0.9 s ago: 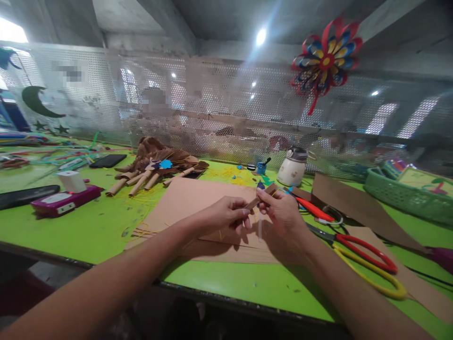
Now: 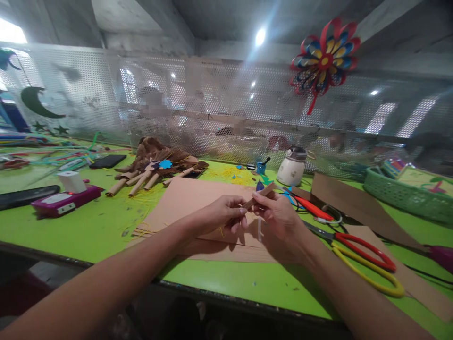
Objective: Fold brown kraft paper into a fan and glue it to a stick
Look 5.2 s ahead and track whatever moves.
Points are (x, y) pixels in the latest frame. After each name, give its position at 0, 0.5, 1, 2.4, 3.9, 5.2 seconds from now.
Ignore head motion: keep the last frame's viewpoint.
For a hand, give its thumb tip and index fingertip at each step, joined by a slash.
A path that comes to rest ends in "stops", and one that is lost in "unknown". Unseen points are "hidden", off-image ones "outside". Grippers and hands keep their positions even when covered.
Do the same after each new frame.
folded brown kraft paper strip: (259, 196) (256, 201) (253, 199) (249, 195) (269, 213) (272, 215)
thin yellow string: (222, 231) hidden hidden (256, 208) (213, 222) (207, 226)
left hand: (251, 210)/(250, 218) (255, 208)/(252, 219) (253, 206)/(248, 217) (248, 207)/(248, 217) (265, 230)/(262, 234) (265, 240)/(262, 240)
right hand: (255, 193)/(257, 195) (261, 186)/(262, 193) (259, 189)/(258, 193) (260, 201)/(261, 206) (300, 173)/(307, 179) (311, 172)/(317, 178)

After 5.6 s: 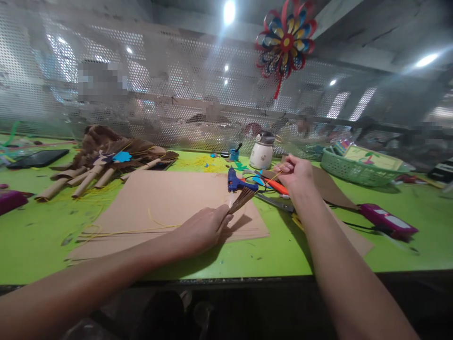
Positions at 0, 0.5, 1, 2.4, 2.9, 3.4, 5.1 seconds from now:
folded brown kraft paper strip: (239, 202) (243, 208) (227, 189) (161, 87) (175, 118) (199, 146) (185, 184)
thin yellow string: (161, 224) (277, 181) (272, 168) (226, 116) (177, 187) (196, 186) (180, 218)
left hand: (234, 226)/(229, 227) (235, 233)/(229, 231) (225, 202)/(220, 214) (163, 108)/(171, 114) (179, 129)/(185, 137) (201, 151)/(208, 156) (181, 165)/(183, 165)

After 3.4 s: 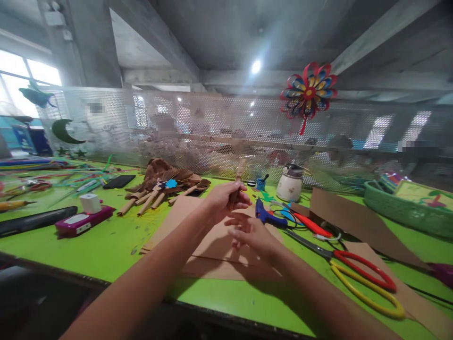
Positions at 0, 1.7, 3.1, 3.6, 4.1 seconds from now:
folded brown kraft paper strip: (238, 181) (221, 211) (217, 215) (213, 214) (209, 213)
thin yellow string: (234, 215) (219, 242) (216, 247) (211, 255) (220, 259)
left hand: (239, 185)/(245, 189) (219, 193)/(222, 194) (214, 186)/(219, 187) unknown
right hand: (229, 231)/(226, 218) (221, 262)/(230, 275) (220, 279)/(216, 293) (215, 302)/(218, 324) (209, 325)/outside

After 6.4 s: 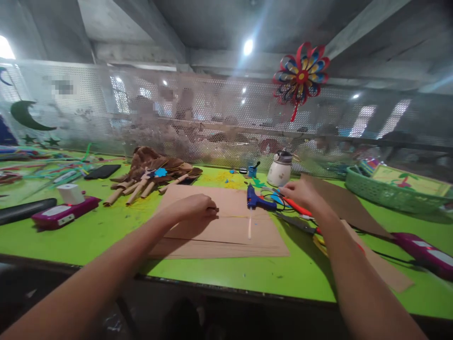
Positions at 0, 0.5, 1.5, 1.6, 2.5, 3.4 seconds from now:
thin yellow string: (237, 216) (229, 219) (230, 223) (234, 224) (241, 219) (240, 222)
left hand: (217, 215)/(215, 217) (221, 216)/(218, 220) (225, 215)/(225, 210) (224, 214)/(223, 214) (222, 215)/(219, 220) (208, 218)/(211, 218)

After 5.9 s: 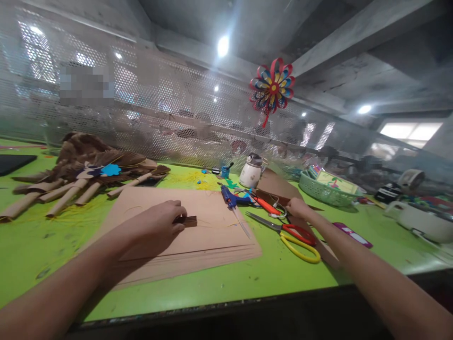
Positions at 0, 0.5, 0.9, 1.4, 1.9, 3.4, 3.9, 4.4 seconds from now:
folded brown kraft paper strip: (187, 221) (187, 222) (184, 217) (182, 212) (195, 210) (182, 234) (182, 222) (184, 232)
thin yellow string: (214, 223) (215, 223) (211, 225) (207, 227) hidden hidden hidden (205, 237)
small kraft paper sheet: (282, 201) (290, 204) (296, 198) (175, 253) hidden (193, 256) (192, 233) (198, 234)
right hand: (284, 206)/(287, 207) (296, 202)/(300, 205) (323, 189)/(323, 190) (222, 260)/(211, 269) unknown

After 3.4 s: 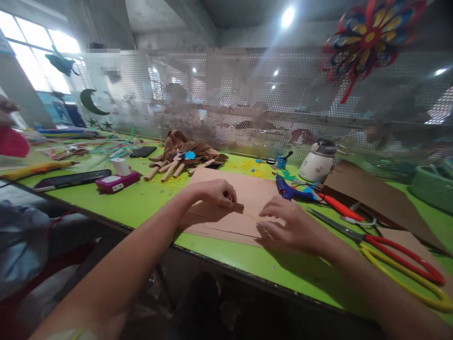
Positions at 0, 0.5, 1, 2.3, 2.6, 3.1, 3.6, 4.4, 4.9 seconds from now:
folded brown kraft paper strip: (235, 206) (236, 196) (237, 205) (227, 204) (228, 206) (231, 202) (232, 197) (220, 206) (219, 205)
thin yellow string: hidden hidden (255, 214) (266, 216) (261, 216) (263, 216) (261, 213) hidden hidden
small kraft paper sheet: (244, 217) (244, 201) (249, 204) (249, 210) stops
blue hot glue gun: (290, 192) (290, 192) (290, 192) hidden (284, 189) (288, 188) (313, 171) (271, 193) (270, 192)
right hand: (264, 222)/(264, 222) (263, 224)/(261, 226) (270, 226)/(277, 234) unknown

